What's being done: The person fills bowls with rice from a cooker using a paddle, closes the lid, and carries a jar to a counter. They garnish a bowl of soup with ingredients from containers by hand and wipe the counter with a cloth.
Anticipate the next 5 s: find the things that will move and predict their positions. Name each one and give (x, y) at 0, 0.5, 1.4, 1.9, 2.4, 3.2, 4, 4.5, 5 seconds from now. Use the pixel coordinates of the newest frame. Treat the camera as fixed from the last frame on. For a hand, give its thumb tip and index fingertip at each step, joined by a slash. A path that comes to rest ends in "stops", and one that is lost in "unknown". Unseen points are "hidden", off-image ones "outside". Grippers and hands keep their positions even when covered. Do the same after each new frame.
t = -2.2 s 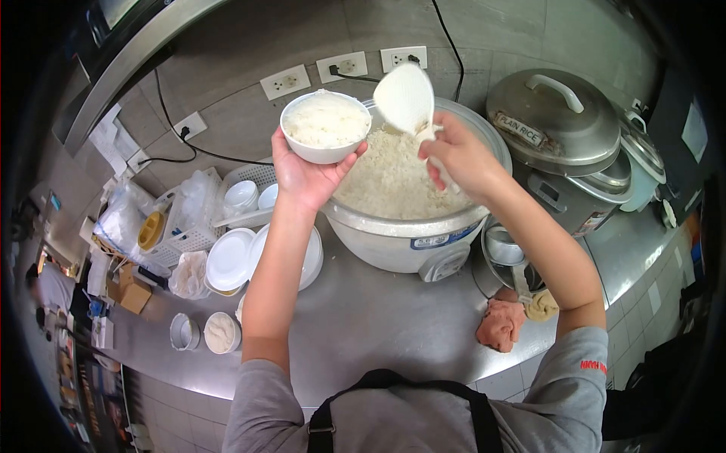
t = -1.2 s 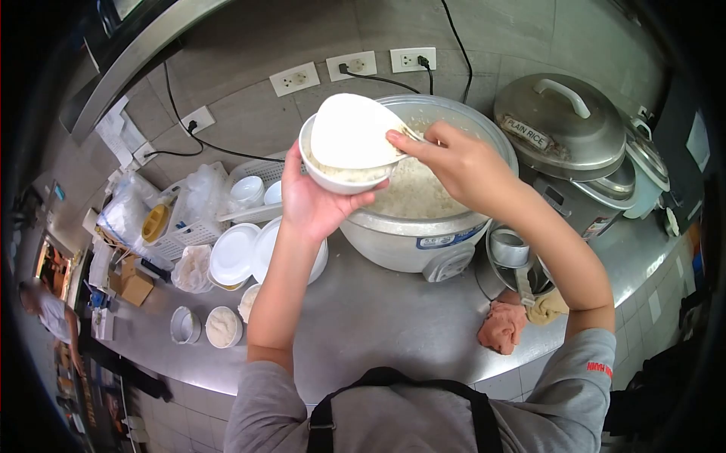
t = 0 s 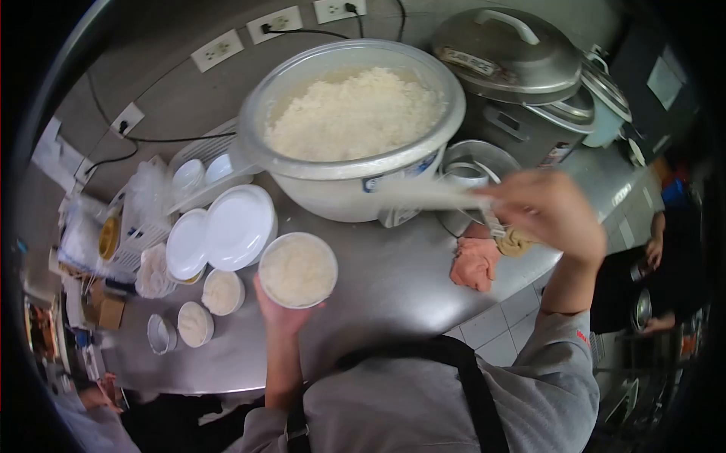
white bowl of rice: (298, 271) (300, 283) (281, 295) (261, 329) (253, 330) (236, 306) stops
white rice paddle: (425, 196) (539, 206) stops
steel cooker lid labeled PLAIN RICE: (507, 51) (507, 51) (507, 38) (350, 99) (343, 97) (348, 87) stops
jar of red soybean paste: (643, 268) (643, 268) (643, 268) (643, 268) (643, 268) (643, 268) (628, 234) (632, 321) (263, 447)
left hand: (257, 265)/(294, 245) (262, 278)/(301, 258) (230, 299)/(249, 279) (245, 302)/(246, 288) (230, 334)/(236, 320) (254, 321)/(266, 310) (351, 298)/(360, 289) (411, 340)/(421, 321) outside/(258, 440)
right hand: (503, 206)/(485, 193) (519, 63)/(526, 68) outside (319, 49)/(331, 37) (324, 46)/(324, 33) (582, 212)/(594, 214) (557, 219)/(566, 218) (555, 292)/(569, 262) outside/(274, 434)

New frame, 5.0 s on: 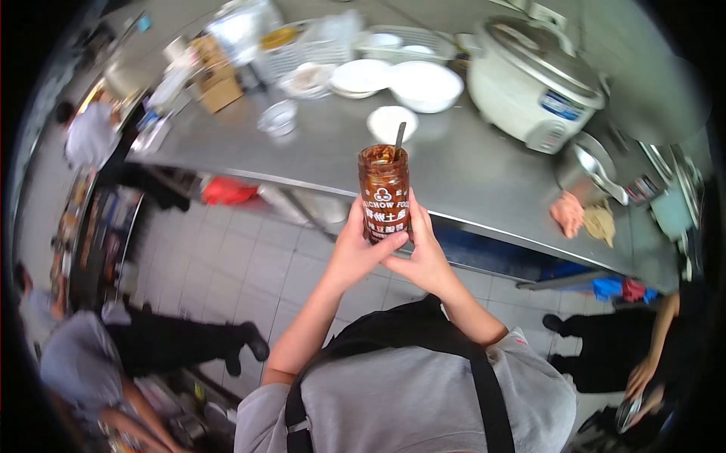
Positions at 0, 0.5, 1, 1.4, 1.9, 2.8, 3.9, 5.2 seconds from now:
jar of red soybean paste: (385, 195) (230, 227) (177, 227) (138, 226) (115, 193) (100, 165) (100, 142) (94, 140)
left hand: (404, 232)/(382, 188) (247, 242)/(236, 221) (189, 233)/(170, 232) (139, 234)/(128, 230) (113, 224)/(110, 230) (97, 185)/(95, 185) (95, 169)/(96, 167) (79, 175)/(81, 176)
right hand: (382, 249)/(414, 184) (265, 258)/(259, 197) (188, 236)/(182, 220) (146, 236)/(142, 232) (114, 201)/(114, 196) (99, 171)/(100, 164) (98, 146)/(100, 139) (83, 170)/(81, 170)

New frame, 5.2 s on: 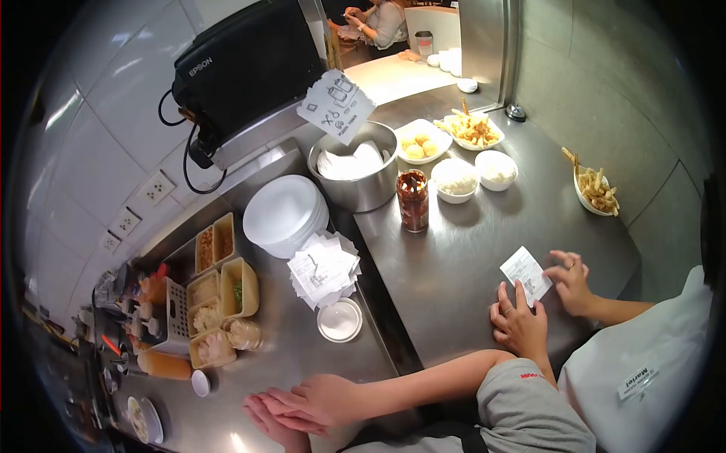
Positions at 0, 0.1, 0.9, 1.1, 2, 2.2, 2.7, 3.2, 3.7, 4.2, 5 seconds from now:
left hand: (251, 397)/(263, 393) (245, 397)/(258, 394) (322, 373)/(319, 370) (352, 367)/(346, 359) (332, 393)/(325, 372) (337, 396)/(331, 372) (336, 395)/(331, 372) stops
right hand: (295, 416)/(271, 391) (297, 415)/(273, 396) (421, 226)/(451, 184) (420, 208)/(454, 189) (396, 211)/(425, 189) (395, 210)/(428, 187) (393, 210)/(421, 192) (397, 211)/(420, 188) (397, 210)/(420, 190) (395, 210)/(422, 188) (395, 211)/(424, 184)

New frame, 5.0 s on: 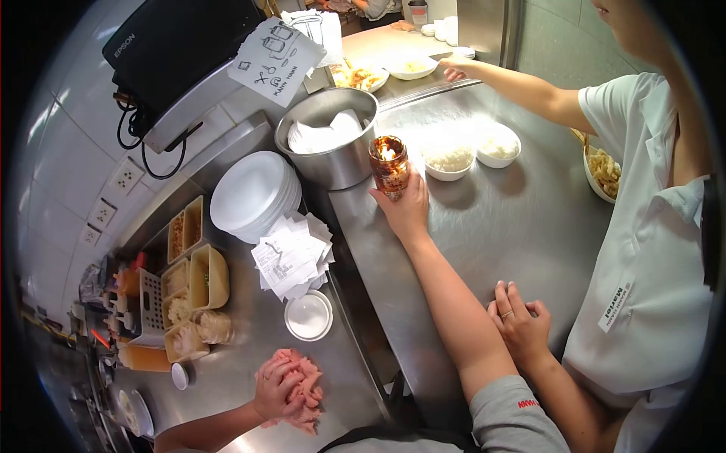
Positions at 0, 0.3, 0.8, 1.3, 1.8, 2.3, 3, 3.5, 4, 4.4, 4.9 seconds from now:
right hand: (373, 189)/(408, 158) (375, 189)/(410, 157) (374, 189)/(411, 156) (374, 189)/(410, 159) (382, 190)/(411, 160) (380, 191)/(409, 158) (380, 185)/(408, 161) (391, 186)/(398, 163) (397, 185)/(387, 169) (402, 182)/(385, 169) (404, 178)/(394, 161)

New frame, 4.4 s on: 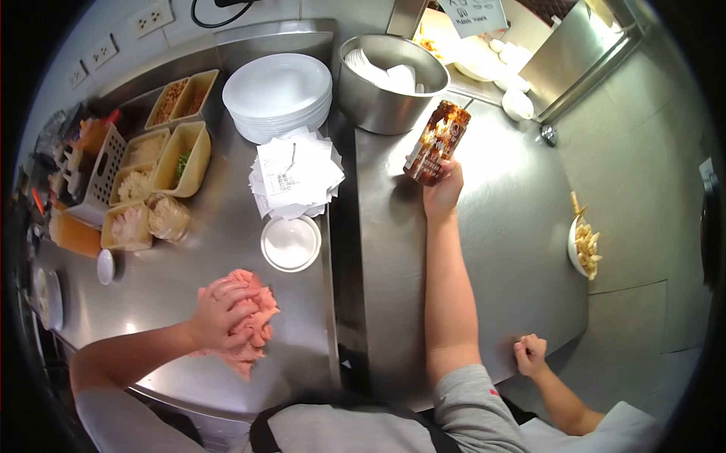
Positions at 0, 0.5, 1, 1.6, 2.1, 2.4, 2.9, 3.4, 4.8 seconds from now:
jar of red soybean paste: (437, 143) (442, 142) (519, 111) (514, 117) (508, 112) (507, 110) (511, 113) stops
left hand: (248, 328)/(252, 308) (248, 326)/(253, 308) (255, 328)/(261, 307) (277, 332)/(285, 311) (260, 324)/(266, 304) (260, 321)/(268, 305) (254, 324)/(262, 304) (258, 323)/(264, 304) (251, 325)/(259, 294)
right hand: (445, 157)/(432, 137) (449, 155)/(443, 136) (500, 109)/(529, 118) (495, 111)/(521, 125) (493, 111)/(518, 125) (496, 113)/(520, 125) (500, 113)/(521, 126) stops

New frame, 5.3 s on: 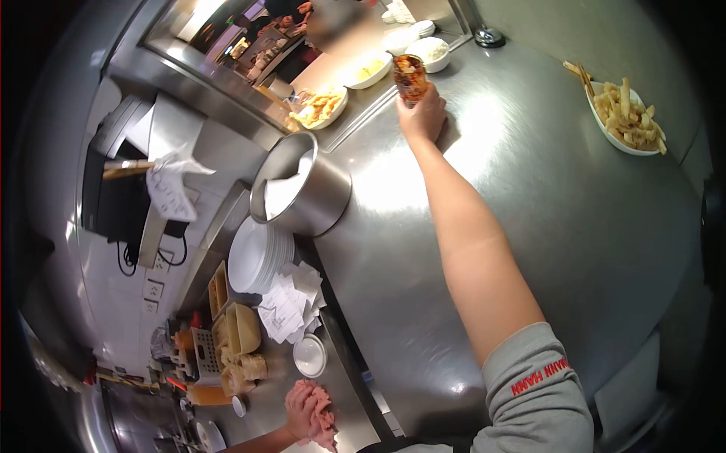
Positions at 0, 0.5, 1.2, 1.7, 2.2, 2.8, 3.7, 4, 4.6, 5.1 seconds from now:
jar of red soybean paste: (411, 80) (382, 126) outside hidden hidden hidden hidden hidden hidden hidden
pink cloth: (314, 413) (311, 417) (311, 428) outside hidden hidden hidden hidden hidden hidden
left hand: (319, 413)/(316, 394) (316, 415)/(312, 394) (316, 413)/(315, 399) outside unknown
right hand: (400, 93)/(426, 81) (397, 124)/(399, 113) outside unknown

